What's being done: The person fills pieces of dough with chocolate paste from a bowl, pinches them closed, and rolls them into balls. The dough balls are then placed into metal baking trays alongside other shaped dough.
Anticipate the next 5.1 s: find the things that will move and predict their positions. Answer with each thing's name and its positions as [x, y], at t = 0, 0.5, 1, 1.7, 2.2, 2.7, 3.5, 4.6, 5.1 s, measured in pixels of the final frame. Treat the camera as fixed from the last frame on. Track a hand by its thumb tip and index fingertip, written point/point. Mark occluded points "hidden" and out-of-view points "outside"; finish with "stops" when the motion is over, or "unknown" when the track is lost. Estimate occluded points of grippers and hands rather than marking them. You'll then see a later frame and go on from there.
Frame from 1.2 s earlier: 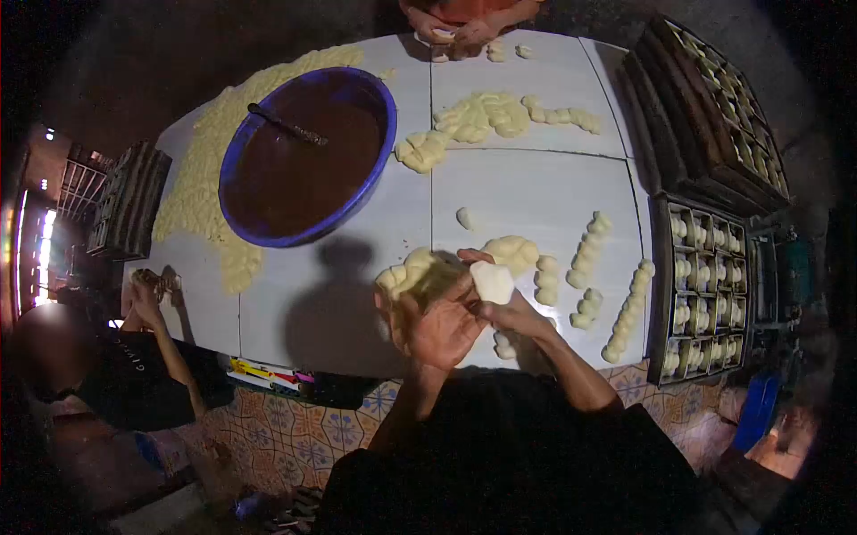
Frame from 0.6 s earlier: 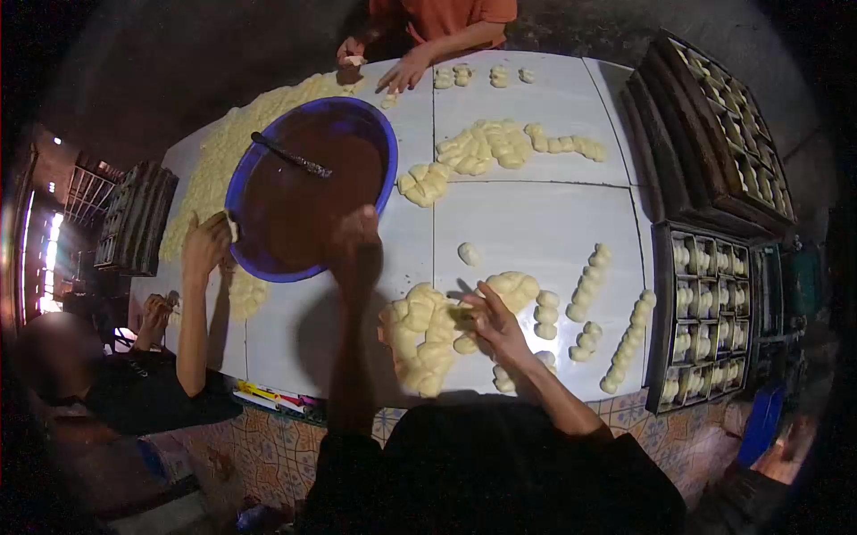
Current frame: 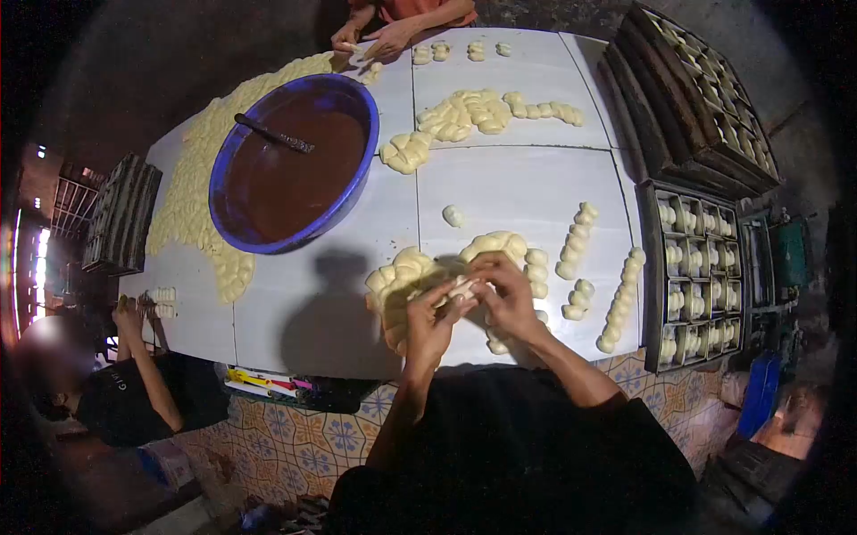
small dough piece: [461, 288] [449, 282] [464, 210] stops
small dough piece: [455, 304] [455, 304] [455, 304] [452, 295] [457, 293] [323, 156] [462, 274] [476, 295] [482, 197]
left hand: [464, 298]/[460, 279] [467, 296]/[451, 269] [410, 283]/[402, 274] [443, 309]/[433, 285] [415, 288]/[447, 270] [328, 153]/[317, 151] [456, 288]/[417, 251] [477, 298]/[474, 287] [455, 275]/[442, 251]
right hand: [473, 290]/[470, 275] [467, 292]/[457, 270] [484, 202]/[476, 184] [461, 306]/[455, 285] [439, 308]/[437, 264] [447, 269]/[448, 227] [471, 280]/[471, 268] [484, 291]/[483, 284] [482, 201]/[481, 186]

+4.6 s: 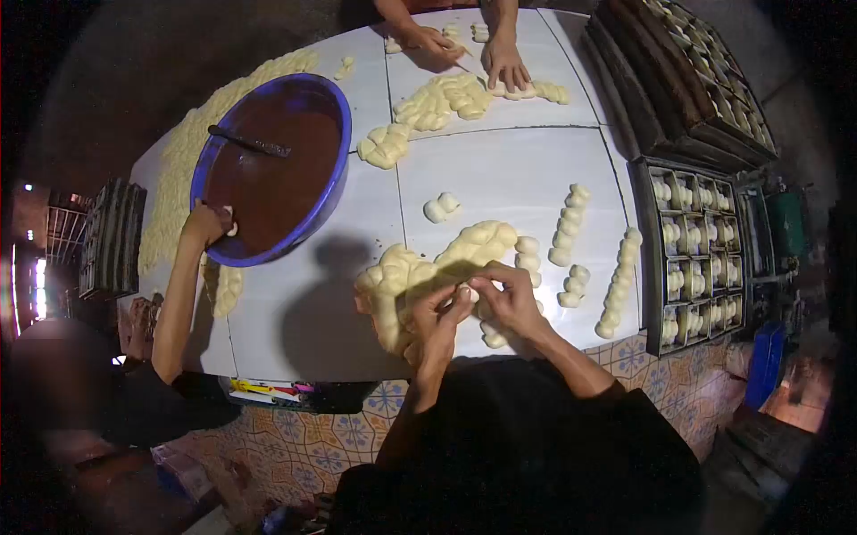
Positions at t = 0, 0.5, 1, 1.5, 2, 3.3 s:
small dough piece: [466, 292] [465, 188] [460, 197] stops
small dough piece: hidden hidden hidden [505, 328] [459, 344] [459, 344]
clump of dough pieces: [483, 243] [483, 243] [483, 243] [483, 243] [490, 250] [513, 239]
left hand: [466, 295]/[462, 283] [441, 274]/[425, 250] [435, 280]/[438, 268] [467, 279]/[483, 253] [424, 291]/[421, 268] [334, 386]/[328, 365]
right hand: [472, 290]/[471, 281] [465, 193]/[463, 177] [487, 238]/[485, 222] [499, 342]/[502, 333] [488, 290]/[487, 283] [526, 227]/[519, 222]

